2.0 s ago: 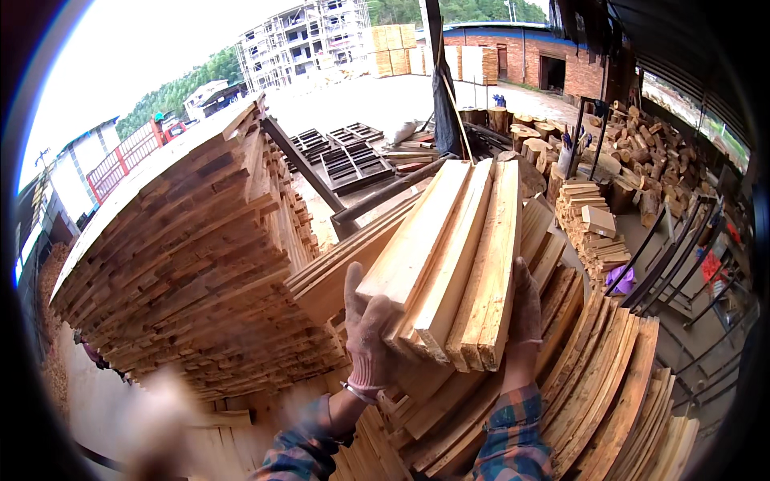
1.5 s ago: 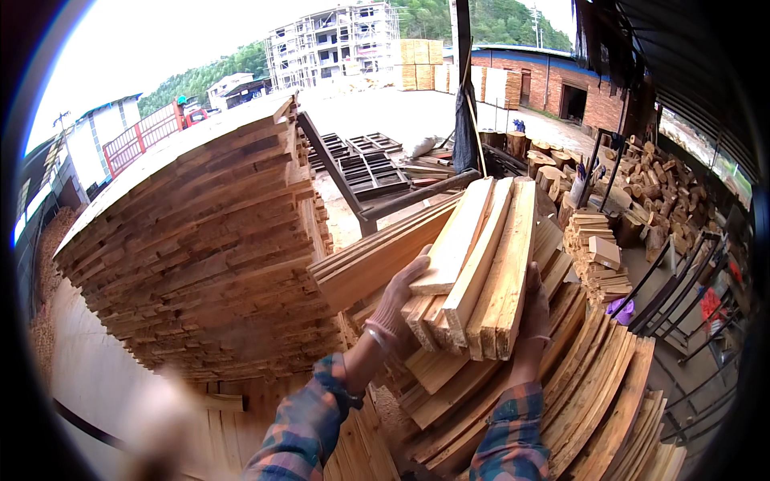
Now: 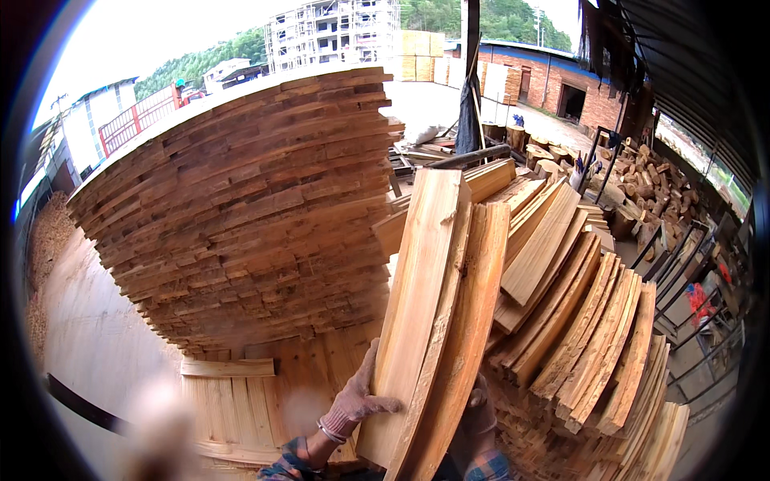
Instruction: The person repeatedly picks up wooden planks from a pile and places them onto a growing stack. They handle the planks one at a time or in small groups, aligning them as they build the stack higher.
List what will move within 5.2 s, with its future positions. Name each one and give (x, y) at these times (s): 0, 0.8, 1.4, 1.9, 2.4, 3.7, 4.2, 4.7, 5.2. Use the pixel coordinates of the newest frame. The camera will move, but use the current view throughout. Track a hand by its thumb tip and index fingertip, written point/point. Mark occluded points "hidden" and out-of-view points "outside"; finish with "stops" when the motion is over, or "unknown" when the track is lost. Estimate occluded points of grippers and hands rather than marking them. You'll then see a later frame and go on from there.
bundle of wooden planks: (436, 319) (321, 353) (303, 360) (251, 417) (249, 423) (250, 409) (263, 415) (256, 420) (264, 417)
pale wooden plank: hidden hidden hidden hidden (283, 416) (265, 397) (333, 383) (339, 359) (351, 362)
left hand: (405, 411)/(374, 344) (306, 408)/(295, 381) (280, 422)/(265, 398) (232, 421)/(214, 415) (232, 433)/(212, 420) (217, 429)/(203, 416) (220, 417)/(205, 412) (233, 422)/(210, 413) (233, 423)/(214, 415)
right hand: (468, 387)/(463, 370) (353, 397)/(351, 386) (332, 426)/(332, 407) (269, 418)/(270, 420) (285, 423)/(297, 399) (251, 415)/(257, 386) (340, 407)/(331, 377) (345, 356)/(320, 349) (351, 366)/(333, 356)

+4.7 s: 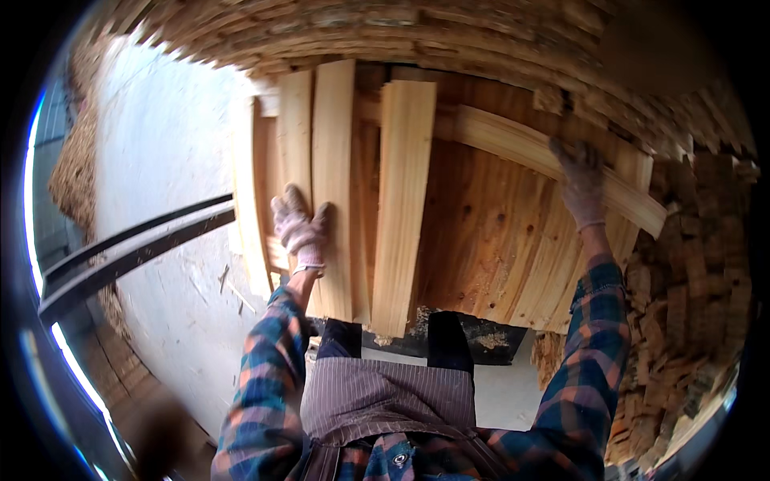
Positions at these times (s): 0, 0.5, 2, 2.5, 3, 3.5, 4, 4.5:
bundle of wooden planks: (367, 198) (382, 195) (360, 205) (371, 200) (391, 207) (398, 254) stops
pale wooden plank: (559, 160) (569, 174) (569, 145) stops
pale wooden plank: (295, 186) (304, 179) (304, 194) (333, 196) (266, 257) (316, 293) (345, 304) (61, 354)
pale wooden plank: (332, 192) (332, 192) (332, 192) (369, 186) (353, 192) (534, 302) (524, 293) (522, 293)
left hand: (326, 206)/(287, 189) (325, 207)/(293, 191) (312, 207)/(274, 189) (334, 213)/(312, 192) (267, 282)/(268, 269) (313, 314)/(311, 293) (338, 319)/(332, 301) outside/(158, 411)
right hand: (576, 168)/(553, 136) (572, 185)/(556, 152) (375, 224)/(391, 175) (368, 203)/(408, 177) (341, 229)/(373, 176) (558, 331)/(556, 297) (537, 294)/(521, 277) (366, 440)/(376, 397)

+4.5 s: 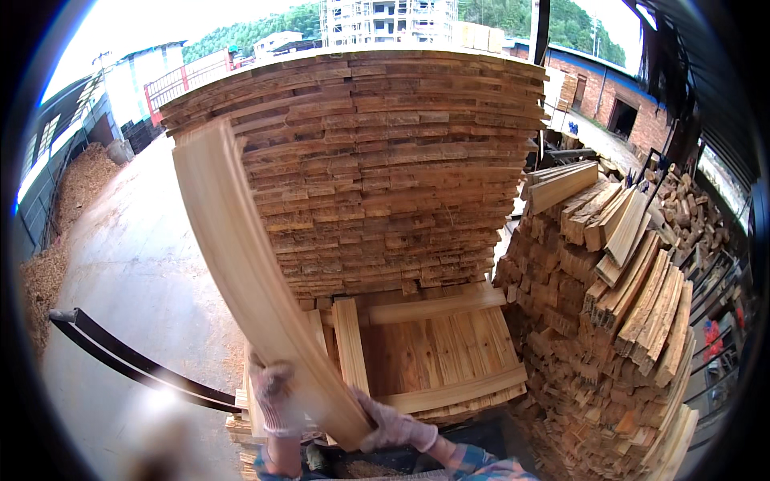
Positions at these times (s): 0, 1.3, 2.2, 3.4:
bundle of wooden planks: (346, 349) (345, 366) (274, 362) (285, 351)
left hand: (284, 364)/(268, 333) (373, 392)/(343, 376) (256, 370)/(251, 369) (252, 368)/(254, 371)
right hand: (359, 446)/(355, 384) (390, 399)/(403, 378) (299, 374)/(306, 380) (309, 376)/(330, 348)

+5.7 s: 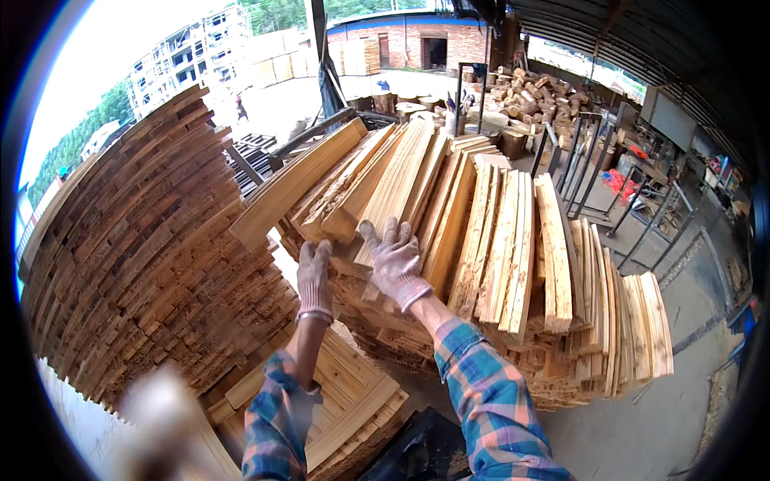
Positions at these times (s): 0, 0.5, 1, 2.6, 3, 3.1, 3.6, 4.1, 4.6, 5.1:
bundle of wooden planks: (391, 186) (373, 185) (385, 184) (391, 188) (380, 298) (394, 294) (392, 337) (322, 350) (192, 364) (204, 406)
left hand: (311, 248)/(311, 250) (291, 223)/(297, 240) (316, 213)/(316, 224) (360, 231)/(357, 223) (325, 323)/(332, 312) (350, 318)/(347, 308) (375, 377)/(352, 339) (309, 397)/(302, 383) (204, 419)/(202, 405) (230, 438)/(223, 433)
right hand: (383, 250)/(378, 223) (365, 261)/(381, 214) (365, 257)/(397, 205) (436, 210)/(440, 213) (445, 320)/(428, 316) (449, 318)/(429, 320) (444, 367)/(421, 360) (363, 415)/(352, 378) (248, 421)/(235, 393) (245, 431)/(232, 391)

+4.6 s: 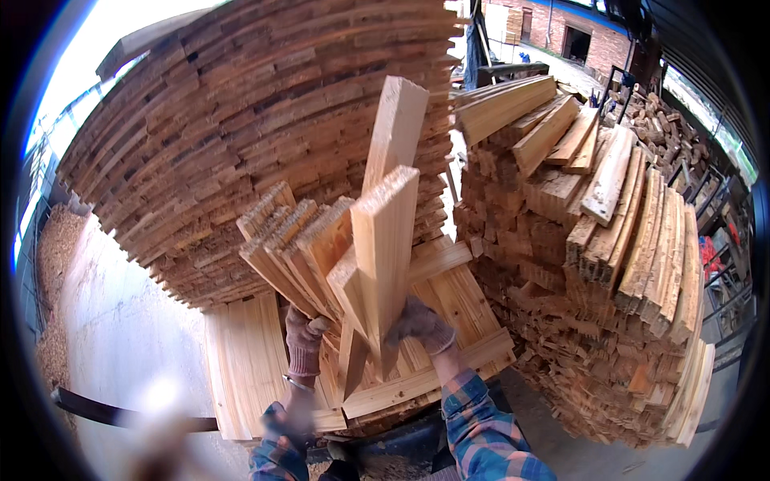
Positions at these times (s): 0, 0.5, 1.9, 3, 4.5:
bundle of wooden planks: (355, 247) (323, 303) (383, 352) (369, 357) (400, 344)
left hand: (318, 316)/(318, 299) (321, 344)/(313, 336) (356, 360)/(355, 360) (324, 391)/(303, 376) (390, 371)/(379, 354)
right hand: (393, 336)/(384, 297) (360, 344)/(362, 294) (439, 320)/(436, 318) (394, 348)/(394, 348) (470, 332)/(480, 298)

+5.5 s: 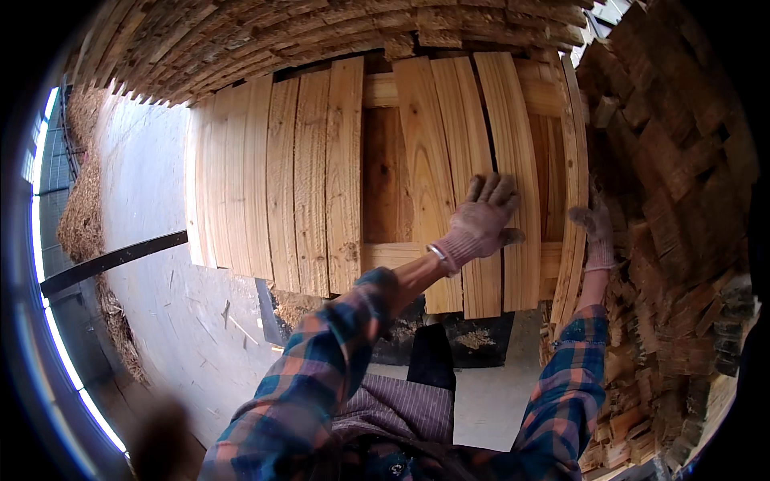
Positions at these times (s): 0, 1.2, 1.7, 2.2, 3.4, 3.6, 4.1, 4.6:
bundle of wooden planks: (427, 186) (385, 187) (386, 185) (361, 180) (361, 180) (365, 170) (361, 173) (317, 202)
narrow wooden plank: (575, 198) (527, 212) (519, 216) (353, 333) (346, 237) (377, 210) (374, 209) (267, 170)
left hand: (516, 233)/(510, 183) (338, 209)/(303, 184) (335, 209)/(301, 184) (321, 310)/(322, 306) (285, 268)/(313, 268) (289, 256)/(313, 256) (360, 267)/(388, 262) (258, 293)/(260, 284)
right hand: (582, 214)/(581, 191) (506, 214)/(536, 193) (497, 246)/(526, 197) (382, 322)/(383, 277) (378, 290)/(370, 243) (399, 253)/(386, 212) (398, 252)/(384, 212) (306, 195)/(278, 160)

